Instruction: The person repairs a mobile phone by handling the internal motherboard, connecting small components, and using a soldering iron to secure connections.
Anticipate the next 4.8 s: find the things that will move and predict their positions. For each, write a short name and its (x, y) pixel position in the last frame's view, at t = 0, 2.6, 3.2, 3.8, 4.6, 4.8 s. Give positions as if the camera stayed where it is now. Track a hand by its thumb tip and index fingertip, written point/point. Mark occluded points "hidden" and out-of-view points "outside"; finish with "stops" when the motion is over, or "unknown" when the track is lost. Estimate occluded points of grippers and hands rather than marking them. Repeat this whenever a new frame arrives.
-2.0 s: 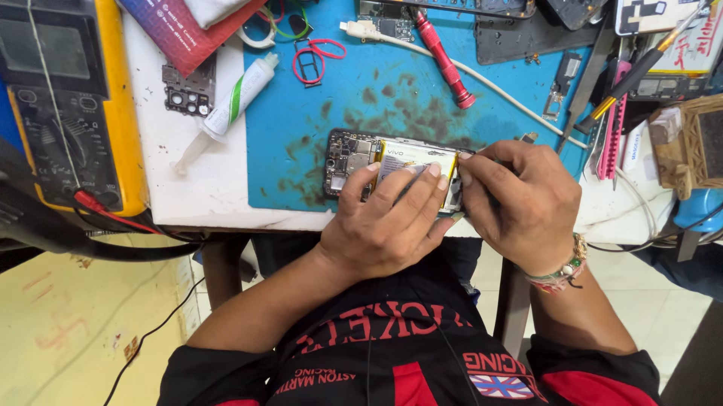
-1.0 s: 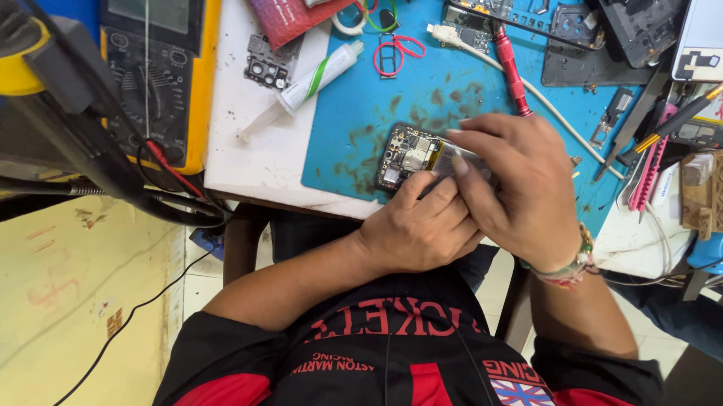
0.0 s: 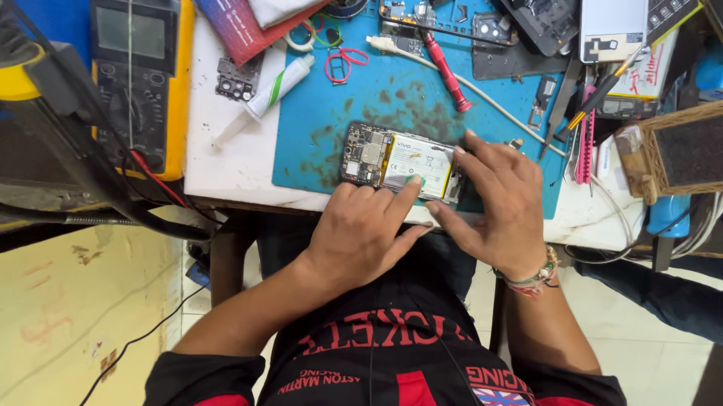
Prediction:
opened Vivo smartphone with white battery: (403, 162) (417, 152) (423, 177) (409, 158) stops
small silver camera module: hidden hidden (439, 160) (455, 222) (437, 233) (434, 234)
right hand: (439, 201)/(461, 153) (461, 182)/(481, 161) (441, 173)/(452, 161) (465, 221)/(471, 233) (430, 243)/(457, 239) (429, 243)/(455, 238)

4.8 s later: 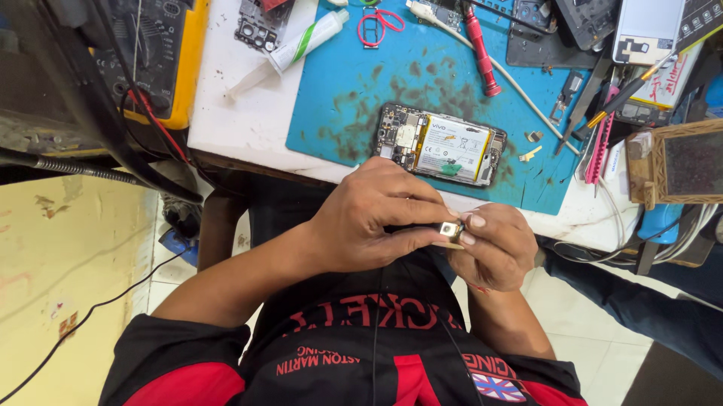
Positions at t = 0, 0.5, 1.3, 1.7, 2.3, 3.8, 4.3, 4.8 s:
small silver camera module: (450, 230) (414, 248) (372, 270) (383, 278) (374, 268) (386, 281) (385, 275) (387, 274)
left hand: (436, 243)/(449, 223) (463, 367)/(477, 368) (359, 271)/(375, 264) (375, 290)/(386, 283) (369, 277)/(384, 263) (381, 291)/(395, 273) (377, 280)/(393, 268) (379, 280)/(393, 270)
right hand: (438, 239)/(467, 237) (485, 336)/(531, 349) (402, 290)/(399, 282) (396, 283)/(403, 273) (403, 290)/(409, 281) (395, 284)/(398, 289) (397, 279)/(408, 274) (397, 275)/(411, 276)

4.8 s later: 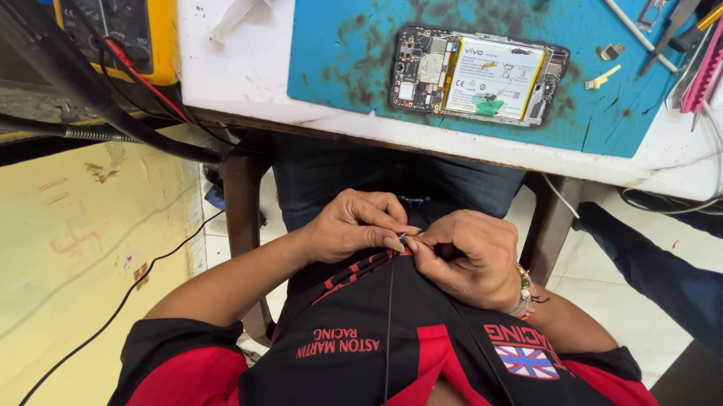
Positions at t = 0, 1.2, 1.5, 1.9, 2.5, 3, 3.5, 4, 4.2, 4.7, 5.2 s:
opened Vivo smartphone with white battery: (479, 77) (479, 77) (479, 77) (479, 77) (479, 77) (450, 73) (451, 81) (453, 85) (453, 85) (455, 80) (456, 81)
small silver camera module: (403, 238) (397, 218) (413, 223) (426, 231) (409, 150) (394, 72) (390, 76) (401, 75) stops
left hand: (394, 245)/(410, 233) (384, 214)/(408, 204) (397, 228)/(416, 215) (411, 244)/(430, 223) (382, 283)/(413, 212) (365, 109)/(360, 75) (379, 114)/(365, 85) (402, 140)/(383, 70) (403, 140)/(383, 68) (403, 153)/(379, 79) (407, 147)/(375, 74)
right hand: (414, 239)/(428, 240) (420, 245)/(433, 242) (435, 237)/(436, 221) (445, 237)/(433, 226) (462, 282)/(472, 273) (417, 99)/(399, 76) (430, 91)/(391, 75) (433, 60)/(437, 44) (420, 55)/(430, 50) (402, 68)/(435, 48) (405, 64)/(433, 42)

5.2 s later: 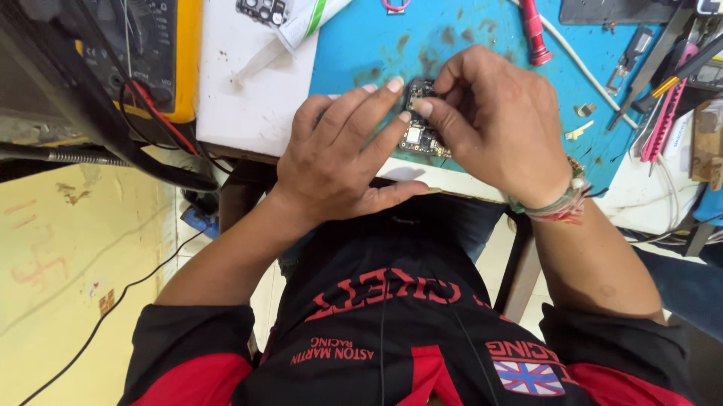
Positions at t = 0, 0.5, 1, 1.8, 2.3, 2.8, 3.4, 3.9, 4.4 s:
opened Vivo smartphone with white battery: (468, 122) (468, 117) (472, 120) (465, 121) (472, 126) (477, 114) (407, 111) (442, 118) (461, 141)
left hand: (421, 179)/(396, 112) (422, 176)/(391, 119) (418, 175)/(400, 112) (416, 169)/(404, 111) (412, 167)/(410, 113) (427, 202)/(427, 168) (429, 143)/(427, 95) (465, 139)/(469, 85) (478, 154)/(509, 89)
right hand: (422, 104)/(450, 88) (420, 111)/(452, 90) (451, 143)/(434, 110) (499, 150)/(483, 117) (547, 156)/(572, 127) (493, 168)/(557, 122) (488, 193)/(527, 173) (524, 171)/(567, 157) (510, 176)/(546, 165)

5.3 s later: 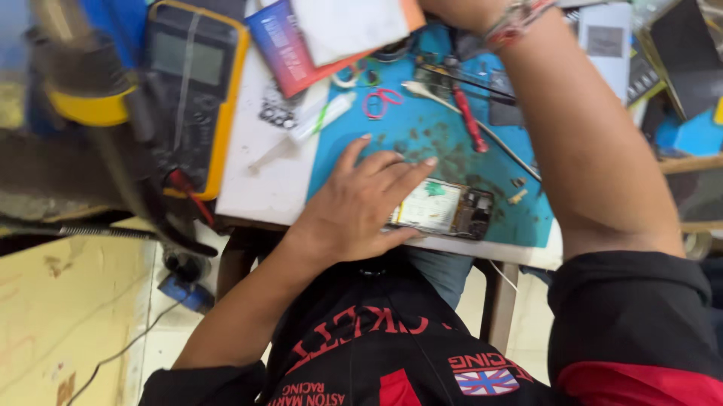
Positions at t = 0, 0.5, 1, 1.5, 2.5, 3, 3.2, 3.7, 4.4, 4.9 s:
opened Vivo smartphone with white battery: (433, 208) (427, 207) (434, 201) (440, 191) (450, 197) (435, 195) stops
small black square camera module: hidden hidden hidden hidden (511, 191) (511, 191) (505, 192) (488, 187) (484, 190) (484, 192)
left hand: (417, 236)/(432, 157) (414, 233)/(424, 156) (417, 229)/(420, 153) (422, 224)/(420, 164) (463, 238)/(470, 192) (473, 229)/(476, 198) (474, 230)/(476, 200) stops

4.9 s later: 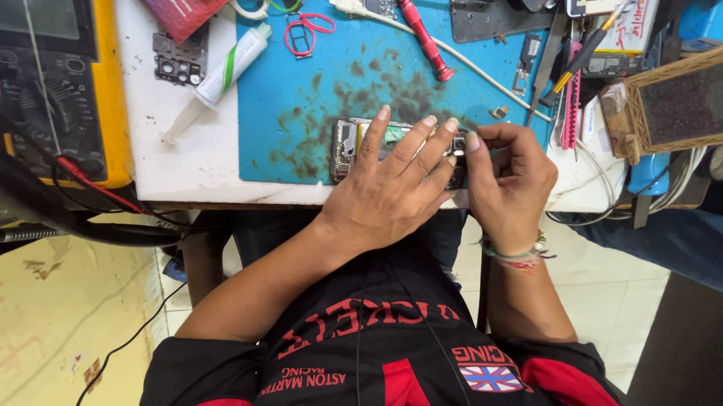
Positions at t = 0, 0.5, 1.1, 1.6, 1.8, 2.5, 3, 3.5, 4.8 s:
opened Vivo smartphone with white battery: (400, 152) (399, 154) (399, 155) (400, 154) (405, 153) (407, 155) (403, 153) hidden (450, 114)
left hand: (444, 191)/(445, 158) (445, 192)/(445, 158) (445, 193)/(444, 159) (443, 192)/(443, 162) (445, 194)/(438, 168) (411, 193)/(400, 143) (401, 189)/(390, 119) unknown
right hand: (469, 139)/(482, 133) (463, 156)/(475, 141) (485, 158)/(482, 137) (473, 180)/(457, 150) (473, 183)/(458, 153) (480, 185)/(467, 165) (486, 186)/(476, 168) (476, 186)/(463, 168) (473, 115)/(456, 92)

